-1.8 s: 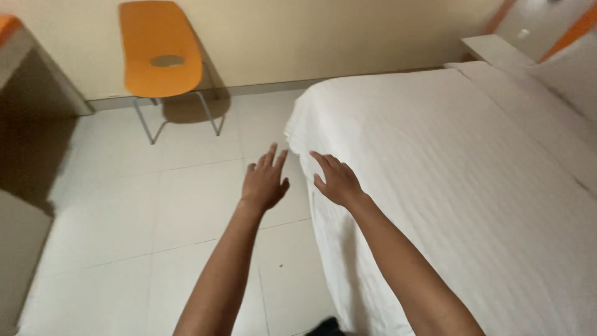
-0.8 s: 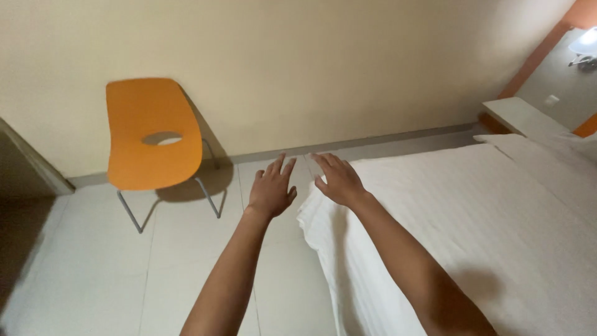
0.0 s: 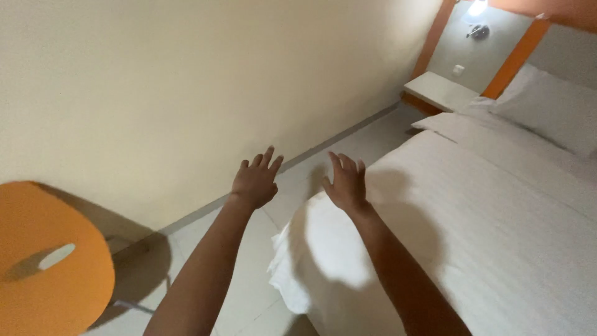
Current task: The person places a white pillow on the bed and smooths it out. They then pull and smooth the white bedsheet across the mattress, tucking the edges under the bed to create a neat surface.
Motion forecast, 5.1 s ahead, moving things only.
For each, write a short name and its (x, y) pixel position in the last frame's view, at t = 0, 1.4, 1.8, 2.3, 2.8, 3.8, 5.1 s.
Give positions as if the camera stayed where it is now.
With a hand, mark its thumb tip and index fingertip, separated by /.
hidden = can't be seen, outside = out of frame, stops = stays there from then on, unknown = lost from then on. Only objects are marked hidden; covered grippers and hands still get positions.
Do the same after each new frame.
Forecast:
left hand: (273, 187)/(280, 156) (286, 78)/(292, 56) (312, 23)/outside (357, 17)/outside (398, 4)/outside (502, 0)/outside (548, 76)/(584, 71)
right hand: (324, 178)/(333, 151) (320, 58)/(329, 37) (333, 24)/(339, 2) (364, 11)/outside (406, 2)/outside (511, 4)/outside (550, 74)/(580, 73)

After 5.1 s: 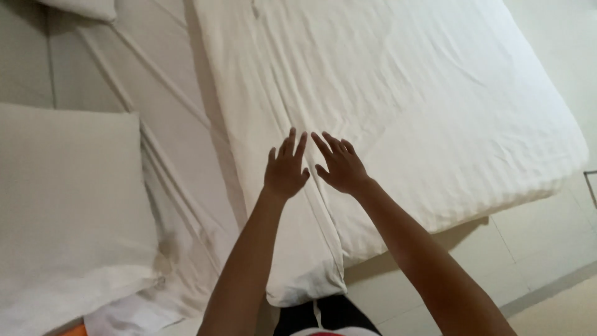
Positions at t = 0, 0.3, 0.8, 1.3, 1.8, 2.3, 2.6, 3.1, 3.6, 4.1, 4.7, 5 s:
white striped top bedsheet: (392, 93) (392, 93) (392, 93) (359, 130) (337, 114) (326, 112) (324, 112) (330, 108) (328, 109) (325, 108) (321, 94) (320, 87)
left hand: (307, 170)/(303, 132) (315, 176)/(316, 141) (297, 227)/(295, 197) (292, 248)/(287, 227) (289, 209)/(283, 193) (287, 197)/(280, 183) (287, 197)/(281, 184) (268, 148)/(251, 142) (260, 153)/(263, 156) (266, 140)/(255, 124) (272, 144)/(263, 131) (272, 143)/(263, 131)
right hand: (316, 168)/(315, 133) (325, 171)/(328, 138) (313, 229)/(307, 200) (331, 245)/(325, 221) (323, 189)/(331, 173) (325, 171)/(327, 162) (323, 183)/(324, 174) (312, 156)/(322, 140) (319, 143)/(319, 132) (297, 138)/(300, 120) (300, 149)/(306, 131) (300, 147)/(305, 130)

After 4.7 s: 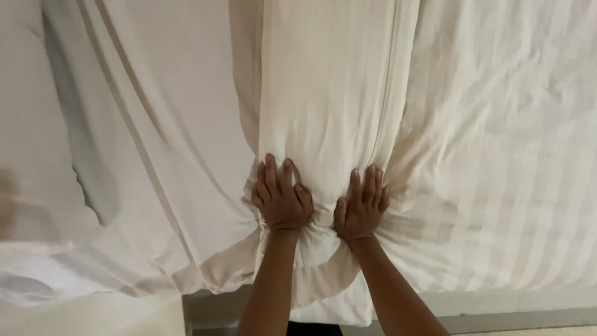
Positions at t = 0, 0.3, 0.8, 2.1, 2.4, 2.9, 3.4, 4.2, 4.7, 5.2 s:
white striped top bedsheet: (429, 131) (430, 126) (434, 119) (418, 147) (428, 147) (460, 127) (483, 108) (457, 87) stops
left hand: (297, 184)/(285, 160) (296, 181)/(285, 158) (294, 180)/(282, 157) (286, 213)/(275, 188) (296, 225)/(281, 200) (343, 269)/(310, 249) (469, 265)/(465, 229) outside outside outside
right hand: (342, 198)/(357, 170) (342, 195)/(357, 167) (340, 195)/(355, 168) (329, 226)/(344, 197) (332, 227)/(344, 197) (354, 261)/(354, 232) (462, 257)/(468, 236) outside outside outside

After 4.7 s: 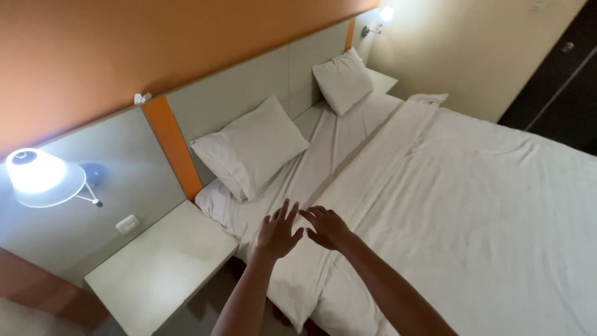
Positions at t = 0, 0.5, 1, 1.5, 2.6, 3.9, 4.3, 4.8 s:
left hand: (302, 231)/(295, 202) (364, 269)/(359, 233) (458, 303)/(453, 264) outside/(469, 318) outside outside outside outside
right hand: (307, 232)/(303, 210) (375, 268)/(370, 238) (484, 293)/(482, 261) (512, 332)/(502, 295) outside outside outside outside

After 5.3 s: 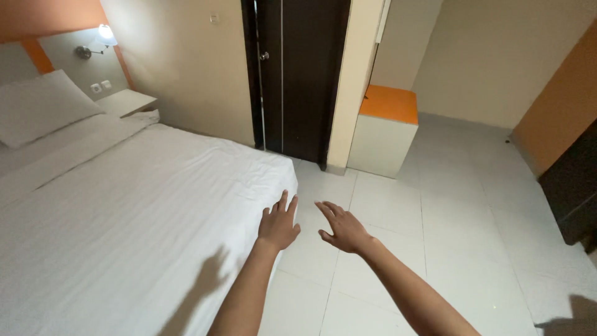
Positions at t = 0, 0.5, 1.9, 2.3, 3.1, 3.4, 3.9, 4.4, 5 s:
left hand: (295, 228)/(294, 197) (308, 186)/(302, 159) (368, 197)/(355, 188) (385, 176)/(377, 168) (420, 154)/(416, 147) (429, 141)/(426, 134) (424, 117)/(419, 108) (428, 101)/(422, 93) (433, 102)/(427, 94)
right hand: (320, 232)/(318, 201) (324, 177)/(319, 151) (365, 179)/(351, 171) (379, 163)/(368, 157) (413, 144)/(405, 138) (423, 133)/(416, 127) (422, 114)/(415, 109) (427, 101)/(419, 94) (434, 100)/(427, 96)

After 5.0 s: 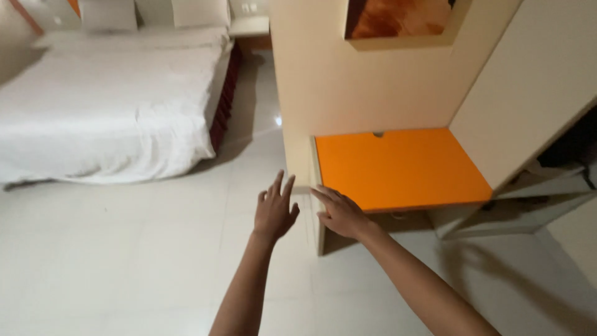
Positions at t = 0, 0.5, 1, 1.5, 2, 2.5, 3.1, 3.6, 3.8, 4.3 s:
left hand: (296, 208)/(291, 178) (326, 230)/(325, 196) (320, 230)/(319, 198) (314, 239)/(317, 209) (289, 313)/(281, 279) outside outside outside outside outside
right hand: (319, 214)/(314, 189) (351, 230)/(347, 201) (333, 242)/(331, 212) (327, 249)/(324, 218) (300, 316)/(295, 277) outside outside outside outside outside

